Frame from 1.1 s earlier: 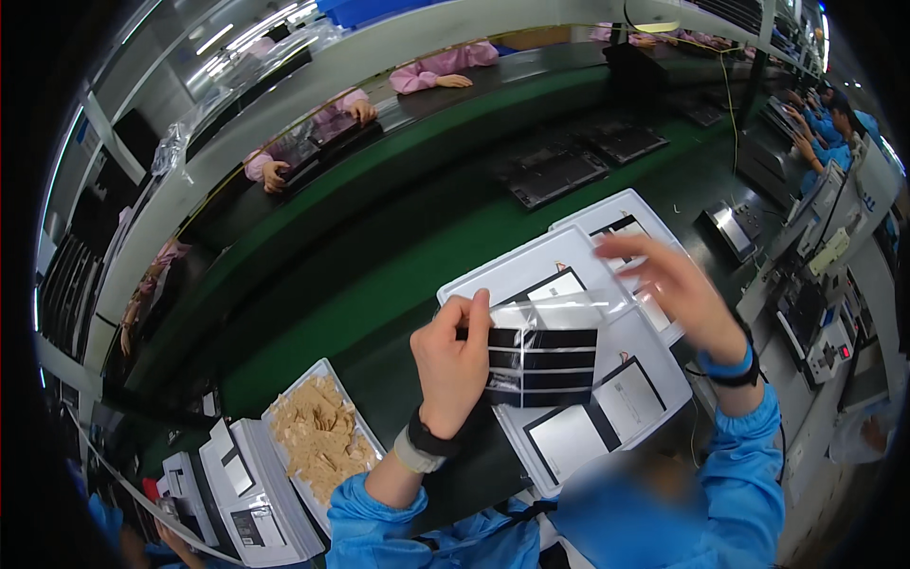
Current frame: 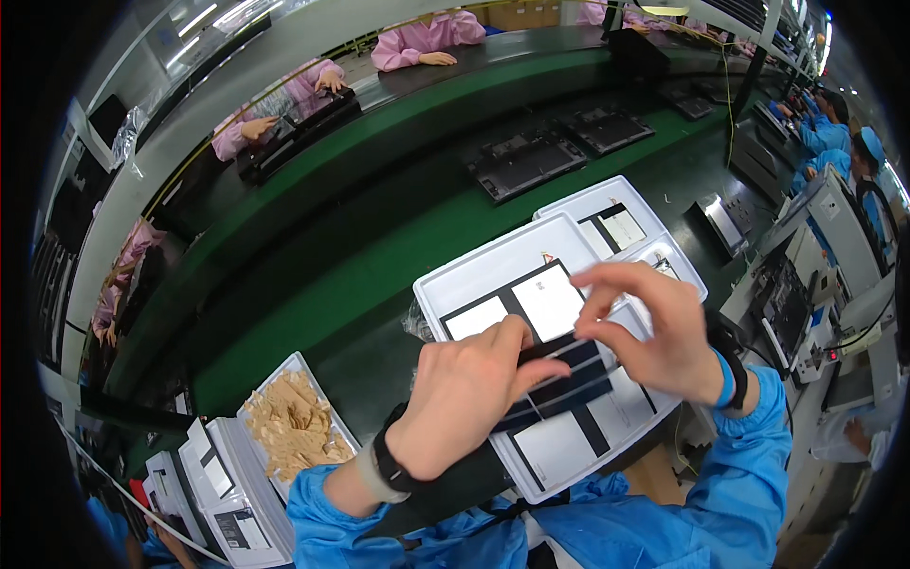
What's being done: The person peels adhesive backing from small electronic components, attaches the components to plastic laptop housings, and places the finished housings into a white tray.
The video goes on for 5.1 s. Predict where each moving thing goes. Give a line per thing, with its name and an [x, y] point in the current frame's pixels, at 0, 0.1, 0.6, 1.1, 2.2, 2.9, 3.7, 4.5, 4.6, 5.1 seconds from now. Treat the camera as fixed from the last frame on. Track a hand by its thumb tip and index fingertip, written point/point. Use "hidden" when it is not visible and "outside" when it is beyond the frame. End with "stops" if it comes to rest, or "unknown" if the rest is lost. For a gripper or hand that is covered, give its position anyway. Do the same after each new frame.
clear backing sheet with black adhesive strips: [555, 381] [579, 441] [488, 351] [528, 366] [537, 369] [536, 374] [599, 483] stops
black adhesive strip: [552, 346] [573, 386] [550, 270] [540, 284] [544, 276] stops
black adhesive strip: [566, 361] [564, 360] [554, 354] [546, 349] [550, 346] [567, 346] [617, 364] [604, 383] stops
left hand: [558, 377]/[517, 348] [562, 442]/[517, 384] [466, 311]/[453, 323] [531, 336]/[516, 310] [523, 333]/[520, 288] [501, 354]/[485, 347] [599, 464]/[581, 450] [599, 463]/[591, 400] stops
right hand: [587, 328]/[577, 275] [619, 335]/[621, 277] [561, 258]/[550, 228] [557, 265]/[549, 231] [561, 300]/[536, 277] [571, 346]/[568, 297] [641, 342]/[637, 299] [621, 368]/[614, 332] [621, 369]/[615, 332] [623, 362]/[633, 312]

